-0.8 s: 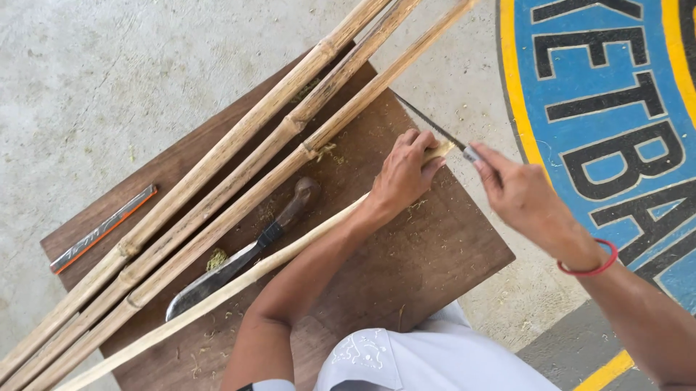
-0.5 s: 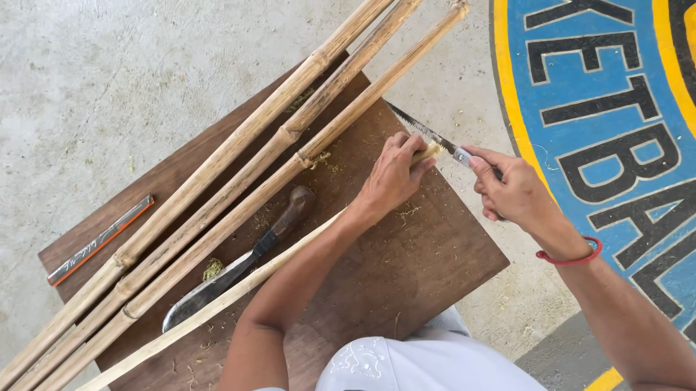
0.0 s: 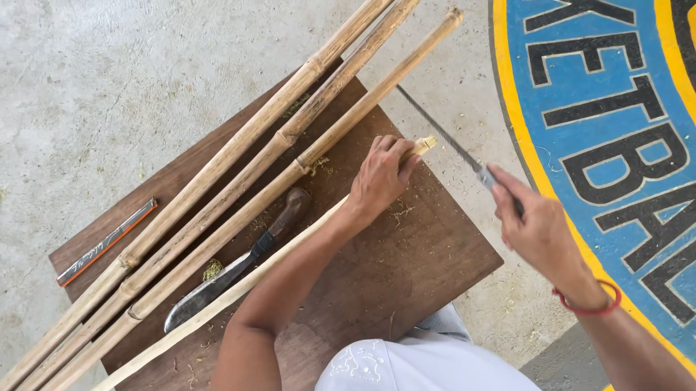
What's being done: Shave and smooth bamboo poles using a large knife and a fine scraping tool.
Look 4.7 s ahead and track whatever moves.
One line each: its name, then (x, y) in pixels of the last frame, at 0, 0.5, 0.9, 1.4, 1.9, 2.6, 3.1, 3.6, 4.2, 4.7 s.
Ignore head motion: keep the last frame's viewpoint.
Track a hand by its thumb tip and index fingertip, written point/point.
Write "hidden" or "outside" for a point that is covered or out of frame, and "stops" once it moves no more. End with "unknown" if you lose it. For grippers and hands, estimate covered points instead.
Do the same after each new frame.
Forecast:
small hand saw with thin blade: (468, 159) (472, 190) (434, 151) (427, 142) (430, 137) (473, 165) (427, 147) (425, 122) (485, 198) (434, 151)
pale shaved bamboo strip: (266, 267) (263, 266) (269, 274) (203, 325) (212, 323) (211, 320) (208, 318) (213, 317) (214, 315) (218, 308)
left hand: (418, 157)/(411, 148) (418, 161)/(413, 148) (429, 169)/(423, 162) (418, 157)/(411, 150) (418, 151)/(413, 144) (419, 154)/(412, 149) (419, 162)/(414, 156) (416, 160)/(410, 152) stops
right hand: (492, 190)/(485, 170) (489, 225)/(487, 193) (450, 175)/(448, 153) (446, 160)/(445, 146) (442, 135)/(441, 130) (501, 195)/(498, 171) (446, 163)/(442, 144) (448, 135)/(446, 131) (515, 244)/(510, 208) (456, 174)/(452, 155)

